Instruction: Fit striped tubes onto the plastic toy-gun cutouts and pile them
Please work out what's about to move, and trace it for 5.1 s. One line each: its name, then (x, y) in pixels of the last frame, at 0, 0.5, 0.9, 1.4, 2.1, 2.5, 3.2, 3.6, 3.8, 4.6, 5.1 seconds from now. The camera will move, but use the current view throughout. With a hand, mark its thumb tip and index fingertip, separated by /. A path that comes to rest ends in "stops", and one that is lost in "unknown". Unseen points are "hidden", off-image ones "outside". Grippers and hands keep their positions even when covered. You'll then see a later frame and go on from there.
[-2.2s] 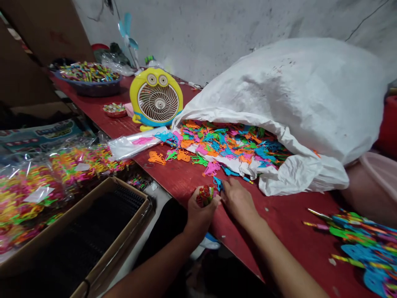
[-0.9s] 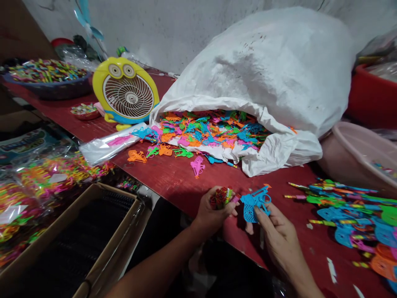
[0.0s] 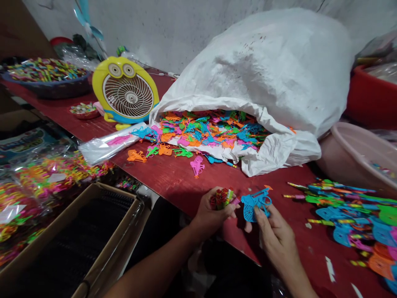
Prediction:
bunch of striped tubes: (222, 199) (224, 206) (226, 203) (213, 185) (203, 191) (180, 181) (218, 189) (220, 194) (220, 194) (221, 196) (224, 198)
blue toy-gun cutouts: (255, 204) (251, 208) (253, 207) (343, 232) hidden hidden hidden hidden hidden hidden hidden
pink toy-gun cutouts: (197, 166) (197, 166) (197, 166) (197, 166) (197, 166) (198, 169) (237, 203) (258, 196) (254, 197) (251, 200) (256, 198)
left hand: (241, 205)/(234, 200) (237, 211)/(230, 210) (237, 209)/(232, 206) (227, 188)/(225, 186) (216, 191)/(212, 189) (191, 176)/(186, 179) (231, 196)/(228, 193) (237, 201)/(230, 192) (237, 201)/(229, 194) (236, 204)/(231, 197) (237, 202)/(231, 199)
right hand: (255, 211)/(248, 213) (252, 211)/(246, 217) (246, 211)/(242, 217) unknown

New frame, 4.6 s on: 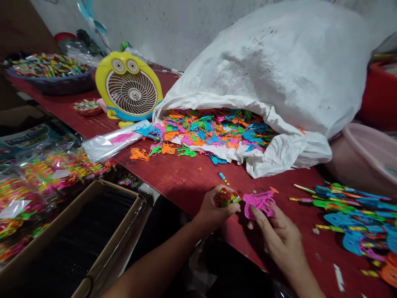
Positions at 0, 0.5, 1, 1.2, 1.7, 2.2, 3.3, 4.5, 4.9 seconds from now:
bunch of striped tubes: (226, 198) (228, 200) (200, 178) (202, 179) (201, 177) (210, 180) (219, 191) (206, 175) (207, 177)
pink toy-gun cutouts: (258, 204) (263, 202) (358, 200) (358, 200) (358, 200) (358, 200) (358, 200) hidden hidden
orange and pink toy-gun cutouts: hidden hidden hidden (229, 136) (231, 138) (223, 173) (235, 177) (356, 187) (356, 187)
left hand: (242, 208)/(236, 200) (242, 205)/(236, 202) (211, 177)/(206, 178) (215, 180)/(209, 178) (213, 178)/(208, 178) (224, 183)/(219, 183) (227, 192)/(223, 190) (215, 173)/(214, 172) (219, 176)/(216, 179)
right hand: (255, 212)/(251, 214) (263, 204)/(261, 217) (289, 177)/(288, 168) (235, 145)/(234, 141) (244, 151)/(239, 147) (234, 190)/(239, 182) (233, 199)/(233, 200) (313, 192)/(312, 181) (225, 144)/(225, 142)

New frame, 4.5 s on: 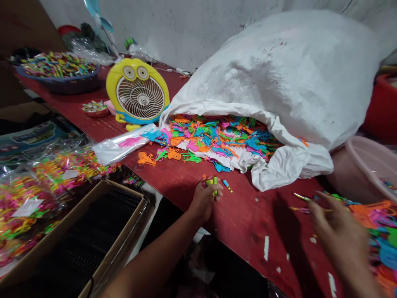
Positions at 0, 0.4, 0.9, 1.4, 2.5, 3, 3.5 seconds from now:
bunch of striped tubes: (212, 184) (213, 185) (214, 184) (220, 192) (223, 197) (221, 196) (224, 197)
orange and blue toy-gun cutouts: hidden (231, 150) (231, 181) (238, 204) (253, 199) (251, 201) (254, 204)
left hand: (221, 184)/(219, 181) (224, 186)/(221, 188) (223, 185)/(221, 188) (233, 196)/(229, 200) (235, 200)/(233, 195) (234, 198)/(235, 199) (235, 200)/(236, 200)
right hand: (313, 206)/(313, 195) (230, 151)/(230, 149) (233, 188)/(232, 180) (245, 205)/(238, 187) (250, 201)/(246, 199) (248, 205)/(243, 207) (250, 208)/(247, 212)

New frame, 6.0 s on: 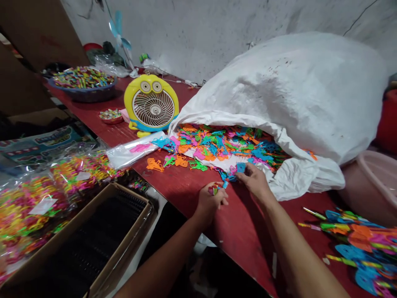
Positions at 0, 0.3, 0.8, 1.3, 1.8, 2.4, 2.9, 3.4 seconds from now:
bunch of striped tubes: (214, 190) (224, 197) (236, 205) (237, 208) (240, 212) (217, 187) (212, 189) (225, 202)
blue striped tube: (225, 185) (234, 194) (246, 204) (248, 207) (257, 212) hidden hidden hidden
blue and pink toy-gun cutouts: (239, 170) (243, 195) (271, 205) (265, 206) (271, 205) (311, 216) stops
blue and green toy-gun cutouts: hidden hidden hidden hidden hidden hidden (230, 193) (244, 219)
left hand: (226, 191)/(225, 188) (235, 202)/(236, 197) (250, 210)/(246, 205) (252, 213)/(248, 210) (255, 219)/(248, 209) (229, 188)/(227, 181) (221, 189)/(216, 190) (240, 206)/(236, 200)
right hand: (236, 172)/(237, 169) (246, 197)/(248, 194) (268, 215)/(263, 223) (260, 216)/(256, 222) (277, 212)/(270, 219) (257, 193)/(255, 188) (230, 199)/(235, 197) (246, 223)/(249, 216)

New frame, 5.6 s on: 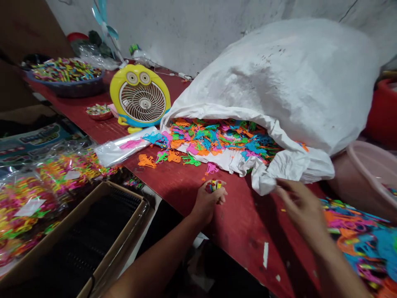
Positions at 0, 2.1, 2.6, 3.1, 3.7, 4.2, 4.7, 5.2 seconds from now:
bunch of striped tubes: (214, 186) hidden hidden (223, 187) (214, 207) (215, 208) (214, 210) (230, 215)
handful of multicolored toy-gun cutouts: hidden hidden hidden (214, 142) (217, 162) (219, 174) stops
green and orange toy-gun cutouts: hidden hidden hidden hidden (239, 183) (236, 219) (242, 224) (260, 230)

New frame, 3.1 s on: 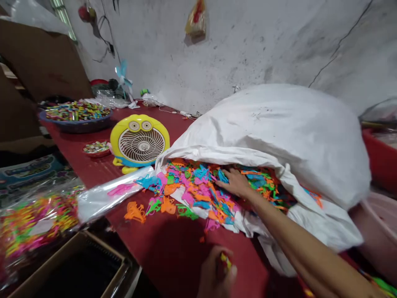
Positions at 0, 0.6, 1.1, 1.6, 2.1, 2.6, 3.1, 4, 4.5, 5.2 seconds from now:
bunch of striped tubes: (226, 262) outside outside outside outside outside outside outside outside outside
handful of multicolored toy-gun cutouts: (212, 184) (217, 215) (220, 233) stops
green and orange toy-gun cutouts: hidden (248, 268) outside outside outside outside outside outside outside outside
left hand: (241, 268)/(231, 259) outside/(221, 286) outside/(222, 291) outside/(221, 291) outside outside outside outside outside outside
right hand: (218, 180)/(221, 171) (252, 254)/(243, 233) outside outside outside outside outside outside outside outside

